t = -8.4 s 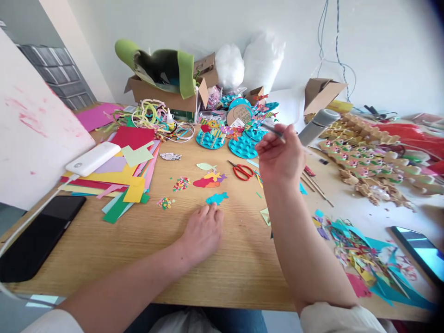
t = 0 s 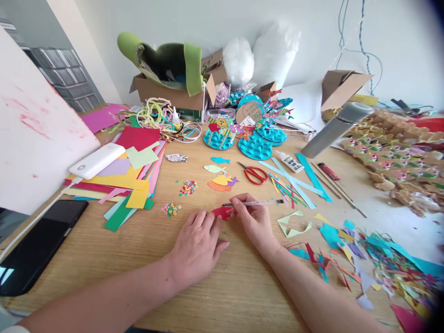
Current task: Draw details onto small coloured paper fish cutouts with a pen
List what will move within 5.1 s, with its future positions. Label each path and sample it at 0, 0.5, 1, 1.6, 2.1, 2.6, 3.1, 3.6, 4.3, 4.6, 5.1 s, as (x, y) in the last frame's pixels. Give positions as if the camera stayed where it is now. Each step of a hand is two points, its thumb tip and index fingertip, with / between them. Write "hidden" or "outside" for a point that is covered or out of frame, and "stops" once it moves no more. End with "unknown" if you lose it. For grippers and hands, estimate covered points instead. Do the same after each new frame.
clear ballpoint pen: (253, 203) (247, 205) (245, 206) stops
right hand: (232, 198)/(232, 204) (226, 202)/(229, 206) stops

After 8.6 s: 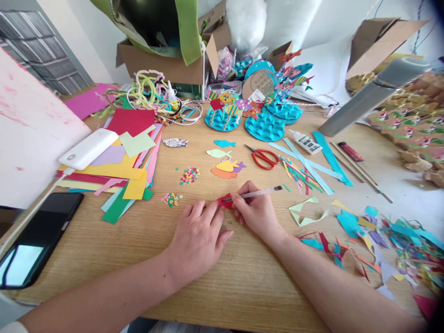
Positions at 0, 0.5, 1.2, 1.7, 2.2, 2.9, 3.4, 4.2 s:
left hand: (230, 231)/(225, 211) (230, 231)/(224, 211) (230, 230)/(224, 211) (230, 230)/(224, 211) (229, 227)/(223, 211) (226, 225)/(220, 221) stops

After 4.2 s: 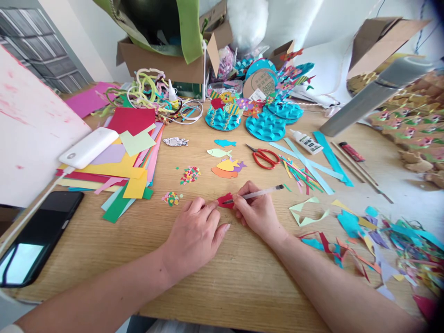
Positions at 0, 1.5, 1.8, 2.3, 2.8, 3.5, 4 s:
clear ballpoint pen: (253, 194) (251, 195) (251, 196) (267, 196) (257, 193) (256, 193) (263, 189)
left hand: (226, 225)/(220, 221) (226, 225)/(220, 221) (226, 226)/(220, 221) (226, 224)/(221, 219) (213, 203)/(211, 210) (227, 226)/(226, 212) (225, 225)/(227, 209)
right hand: (232, 196)/(240, 200) (231, 197)/(239, 202) (230, 197)/(238, 203) (241, 190)/(247, 197) (233, 190)/(241, 196) (234, 191)/(241, 196) (239, 185)/(246, 190)

